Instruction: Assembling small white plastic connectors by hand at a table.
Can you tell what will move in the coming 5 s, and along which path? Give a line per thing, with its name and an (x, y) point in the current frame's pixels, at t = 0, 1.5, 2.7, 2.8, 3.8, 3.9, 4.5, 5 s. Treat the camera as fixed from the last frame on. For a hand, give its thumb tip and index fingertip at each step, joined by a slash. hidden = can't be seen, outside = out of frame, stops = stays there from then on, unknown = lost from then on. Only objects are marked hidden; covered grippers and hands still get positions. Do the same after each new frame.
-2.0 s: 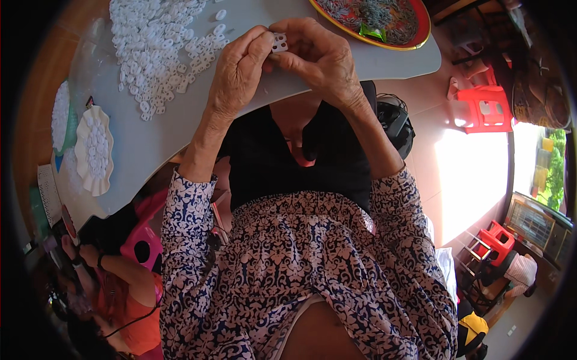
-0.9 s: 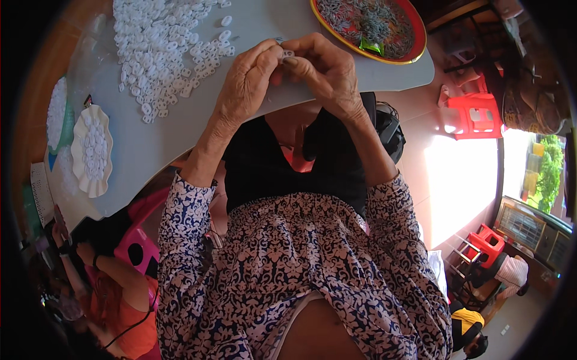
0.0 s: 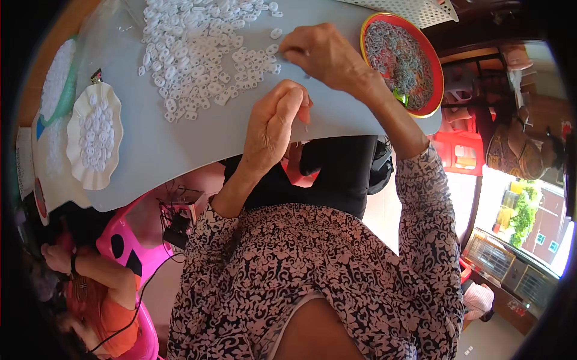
white plastic connector base: hidden hidden hidden (266, 75) (255, 70) (258, 70) (267, 85) (257, 81)
left hand: (297, 90)/(304, 106) (265, 95)/(278, 112) (248, 78)/(261, 84) (253, 76)/(259, 76) (250, 70)/(263, 72) (252, 70)/(265, 74) (263, 84)/(272, 91) (251, 79)/(264, 83)
right hand: (291, 50)/(288, 47) (286, 60)/(285, 57) (277, 65)/(275, 64) (273, 72)/(270, 70) (301, 80)/(295, 78) (304, 86)/(297, 84) (299, 93)/(301, 87) (302, 86)/(300, 83)

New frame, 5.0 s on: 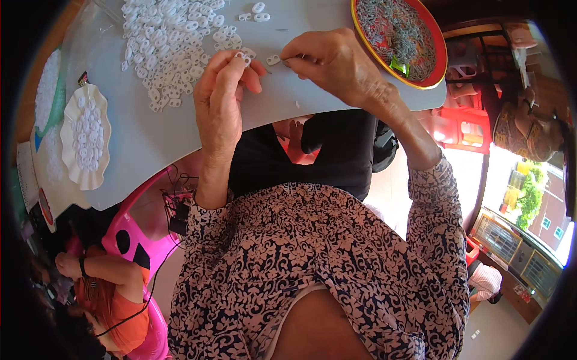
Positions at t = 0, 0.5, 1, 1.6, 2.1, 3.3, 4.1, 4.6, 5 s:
white plastic connector base: (243, 58) (224, 59) (263, 68) (273, 67) (276, 68) (280, 67) (298, 59) (294, 64) (298, 58)
white oval connector cover: (261, 17) (261, 17) (261, 17) (261, 17) (261, 17) (261, 17) (261, 17) (264, 15) (275, 21)
small metal pin: (282, 60) (243, 59) (271, 61) (278, 58) (280, 61) (284, 62) hidden hidden hidden
left hand: (237, 58)/(252, 60) (218, 62)/(231, 60) (258, 69)/(266, 72) (270, 68)/(274, 71) (275, 71)/(276, 73) (280, 69)/(285, 74) (265, 58)/(265, 48) (252, 17)/(254, 3) (270, 31)/(268, 25)
right hand: (294, 59)/(292, 57) (267, 72)/(257, 75) (282, 66)/(279, 65) (285, 58)/(282, 49) (288, 62)/(285, 47) (291, 59)/(284, 61) (308, 54)/(303, 55) (298, 64)/(295, 63) (304, 57)/(300, 58)

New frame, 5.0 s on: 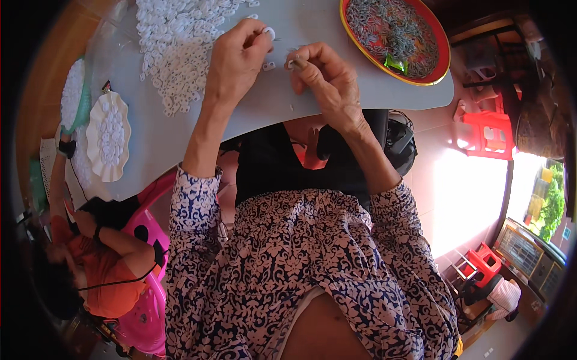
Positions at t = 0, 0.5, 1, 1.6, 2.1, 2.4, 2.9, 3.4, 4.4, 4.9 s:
white plastic connector base: (291, 65) (297, 59) (294, 67) (286, 72) (288, 71) (286, 71) (284, 76) (284, 71) (287, 79) (288, 80)
white oval connector cover: (269, 33) (270, 55) (278, 56) (280, 58) (287, 62) (286, 63) (283, 69) (282, 62) (286, 73) (287, 75)
left hand: (269, 43)/(268, 37) (272, 58)/(279, 63) (274, 58)/(282, 75) (270, 59)/(271, 75) (278, 65)/(277, 78) (280, 61)/(281, 74) (274, 62)/(280, 79) (272, 61)/(278, 76) (278, 64)/(278, 82) (276, 69)/(277, 85)
right hand: (295, 64)/(294, 65) (306, 58)/(298, 56) (295, 69)/(291, 60) (293, 74)/(291, 54) (294, 72)/(289, 56) (290, 73)/(289, 55) (281, 84)/(283, 64) (293, 75)/(291, 55) (284, 85)/(287, 70) (283, 86)/(290, 73)

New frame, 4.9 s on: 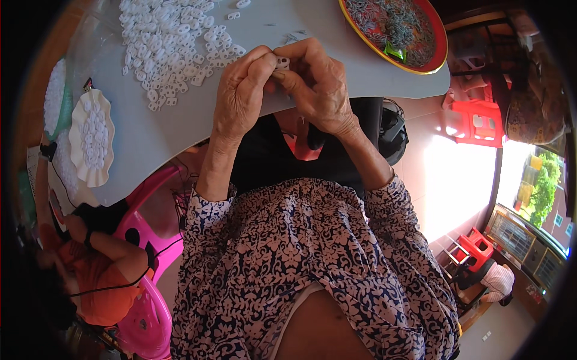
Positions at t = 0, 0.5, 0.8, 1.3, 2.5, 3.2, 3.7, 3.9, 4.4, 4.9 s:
white plastic connector base: hidden hidden hidden hidden (243, 50) (249, 49) (253, 53) (253, 55) (271, 62) (275, 60)
small metal pin: hidden hidden hidden hidden hidden hidden hidden (262, 23) (280, 52) (278, 52)
left hand: (270, 54)/(270, 72) (269, 53)/(276, 69) (272, 51)/(278, 65) (270, 64)/(276, 77) (227, 45)/(246, 56) (245, 48)/(256, 49) (246, 54)/(258, 56) (248, 57)/(259, 58) (266, 64)/(272, 61) (272, 60)/(275, 60)
right hand: (277, 73)/(284, 59) (277, 69)/(279, 57) (283, 61)/(280, 53) outside (253, 43)/(243, 40) (282, 1)/outside (278, 13)/(277, 10) (272, 23)/(271, 20) (289, 49)/(281, 44) (287, 48)/(281, 34)

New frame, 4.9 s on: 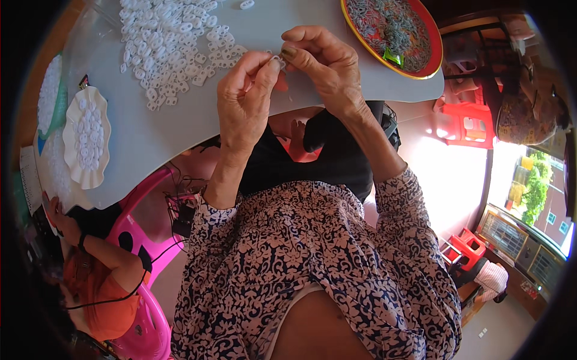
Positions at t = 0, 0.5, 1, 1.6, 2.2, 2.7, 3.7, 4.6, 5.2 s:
white plastic connector base: (279, 62) (280, 61) (284, 64) (283, 61) (281, 60) (280, 54) stops
white oval connector cover: (247, 4) (247, 4) (247, 4) (247, 4) (247, 4) (256, 13) (276, 36) (286, 40) (285, 43)
left hand: (276, 62)/(278, 63) (279, 61)/(283, 62) (282, 65)/(286, 68) (281, 64)/(286, 66) (279, 65)/(281, 68) (236, 2)/outside (272, 31)/(274, 30) (279, 41)/(278, 45) (281, 40)/(279, 48)
right hand: (291, 51)/(285, 37) (292, 51)/(288, 37) (293, 54)/(286, 57) (292, 52)/(288, 54) (286, 57)/(283, 59) (282, 53)/(277, 52) (291, 52)/(292, 35) (292, 53)/(290, 33) (288, 57)/(287, 37)

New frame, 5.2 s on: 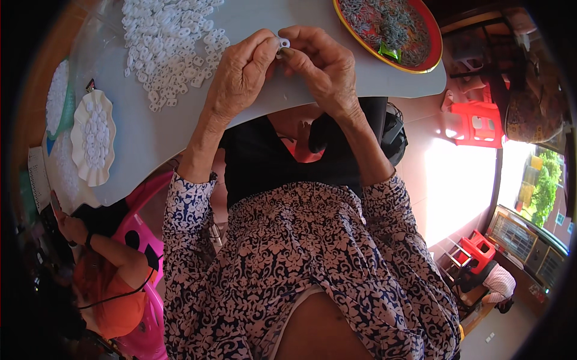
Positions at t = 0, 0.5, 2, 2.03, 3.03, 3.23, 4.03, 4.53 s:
white plastic connector base: hidden hidden hidden hidden (239, 39) (242, 37) (258, 43) (261, 48)
left hand: (276, 40)/(276, 48) (277, 43)/(277, 58) (268, 70)/(270, 77) (267, 73)/(269, 80) (280, 78)/(276, 85) (282, 78)/(277, 84) (256, 49)/(259, 49) (260, 51)/(262, 52)
right hand: (285, 56)/(284, 37) (277, 65)/(285, 49) outside outside (244, 35)/(239, 31) (247, 34)/(244, 29) (267, 36)/(259, 36) (266, 46)/(264, 44)

